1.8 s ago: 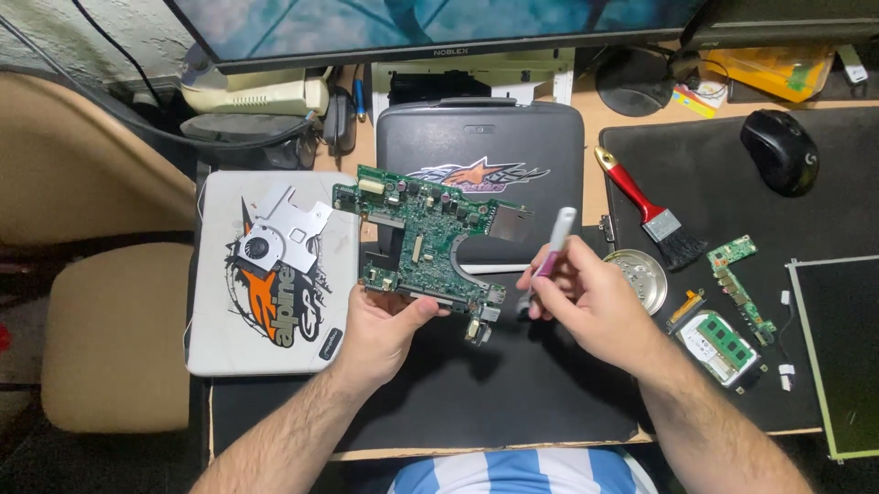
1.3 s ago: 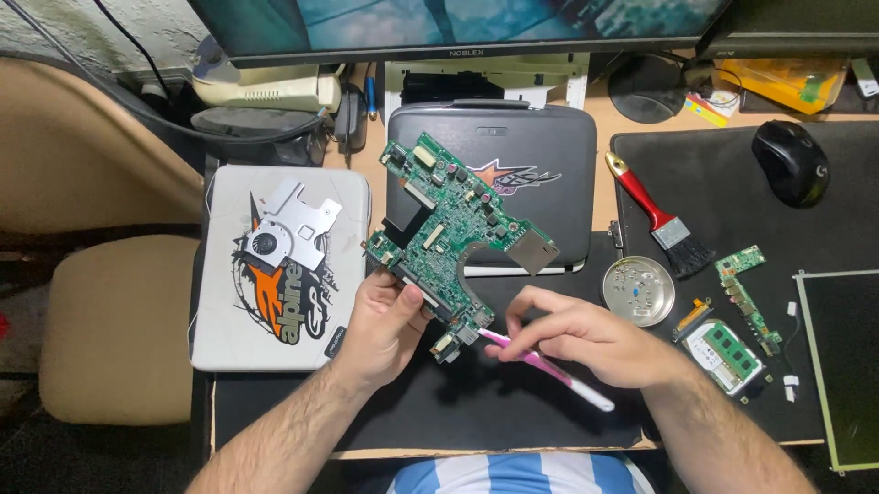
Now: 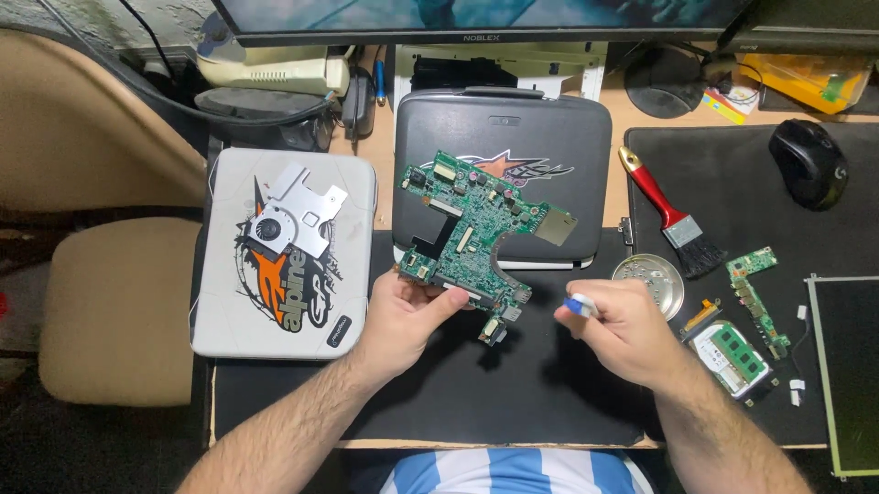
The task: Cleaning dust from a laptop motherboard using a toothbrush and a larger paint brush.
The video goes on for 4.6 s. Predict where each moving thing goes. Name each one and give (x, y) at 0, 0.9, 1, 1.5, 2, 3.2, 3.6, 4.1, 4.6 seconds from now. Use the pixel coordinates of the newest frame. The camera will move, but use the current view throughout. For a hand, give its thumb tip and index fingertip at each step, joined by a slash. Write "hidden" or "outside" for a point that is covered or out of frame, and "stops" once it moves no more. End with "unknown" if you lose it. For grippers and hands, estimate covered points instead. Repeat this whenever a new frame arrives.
green laptop motherboard: (475, 236) (478, 232) (478, 228) (467, 223) (459, 219) (463, 226) (453, 222) (471, 234) (472, 233)
pink and white toothbrush: (588, 307) (543, 288) (541, 288) (524, 288) (522, 284) (518, 283) (540, 274) (516, 288) (519, 287)
right hand: (558, 302)/(580, 333) (547, 299)/(536, 278) (546, 296)/(534, 279) (537, 290)/(528, 285) (539, 291)/(527, 285) (533, 289)/(525, 288) (555, 275)/(547, 276) (526, 286)/(521, 289) (529, 289)/(528, 293)

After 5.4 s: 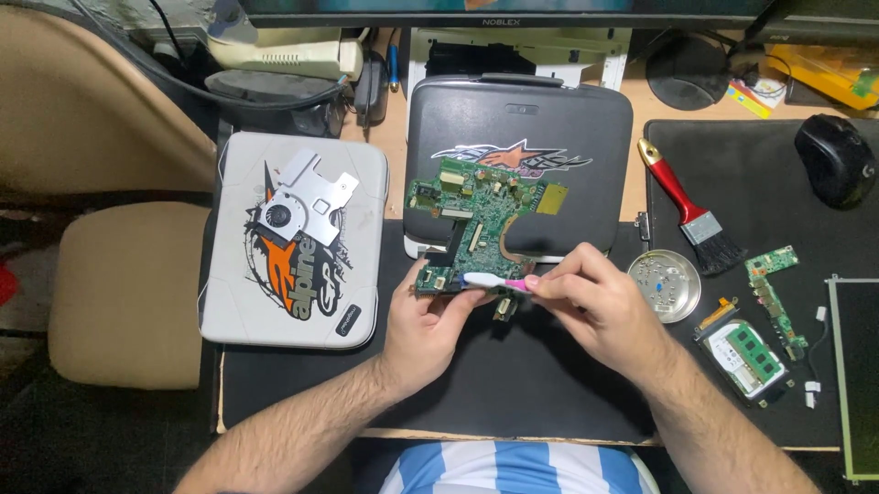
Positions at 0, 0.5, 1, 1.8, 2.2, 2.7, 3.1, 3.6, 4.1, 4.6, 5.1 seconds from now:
green laptop motherboard: (485, 226) (474, 223) (482, 223) (480, 220) (485, 224) (466, 214) (484, 226) (488, 227) (489, 228) (488, 231) (449, 207)
pink and white toothbrush: (527, 285) (538, 278) (534, 282) (526, 286) (523, 287) (544, 272) (526, 285) (520, 289) (521, 288) (527, 286) (541, 276)
left hand: (471, 283)/(471, 271) (466, 283)/(464, 268) (470, 281)/(470, 269) (469, 280)/(467, 268) (471, 280)/(474, 270) (458, 280)/(458, 264) (470, 282)/(468, 268) (475, 280)/(477, 264) (477, 281)/(479, 264) (476, 281)/(480, 266) (448, 273)/(448, 257)
right hand: (533, 293)/(534, 293) (547, 286)/(547, 286) (540, 289)/(540, 289) (533, 292)/(536, 296) (525, 293)/(530, 297) (554, 277)/(553, 278) (531, 291)/(530, 293) (524, 295)/(526, 298) (526, 292)/(527, 296) (534, 292)/(536, 294) (553, 284)/(552, 286)

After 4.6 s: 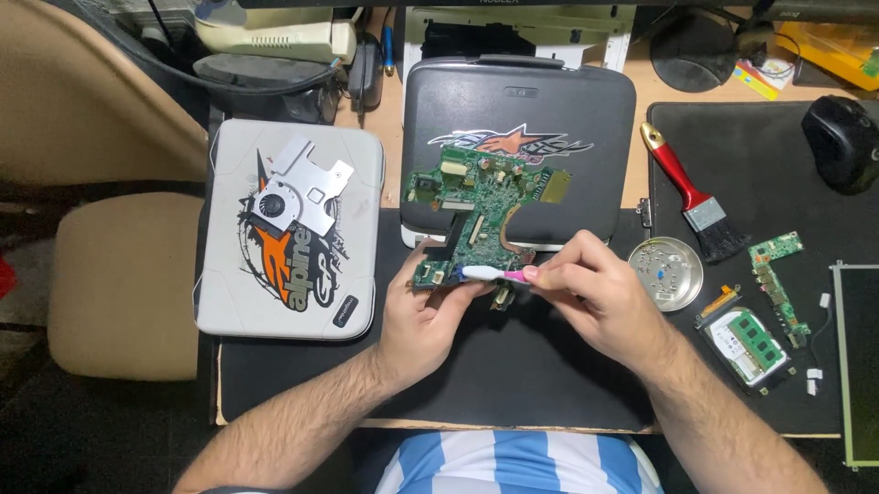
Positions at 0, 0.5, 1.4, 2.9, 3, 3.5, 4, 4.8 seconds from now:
green laptop motherboard: (485, 220) (445, 195) (493, 239) (537, 261) stops
pink and white toothbrush: (525, 276) (539, 265) (543, 316) hidden hidden hidden hidden hidden
red-handled paint brush: (695, 198) (695, 198) (691, 191) (622, 299) (610, 299) (644, 301) (610, 294) (608, 297)
left hand: (473, 271)/(477, 256) (444, 263)/(444, 246) (485, 298)/(497, 292) (505, 308)/(522, 298) (498, 300)/(516, 292) stops
right hand: (532, 282)/(534, 284) (551, 273)/(549, 275) (692, 206)/(704, 177) (587, 303)/(577, 301) (571, 297)/(567, 301) (610, 302)/(596, 300) (587, 293)/(577, 297) (580, 297)/(576, 307)

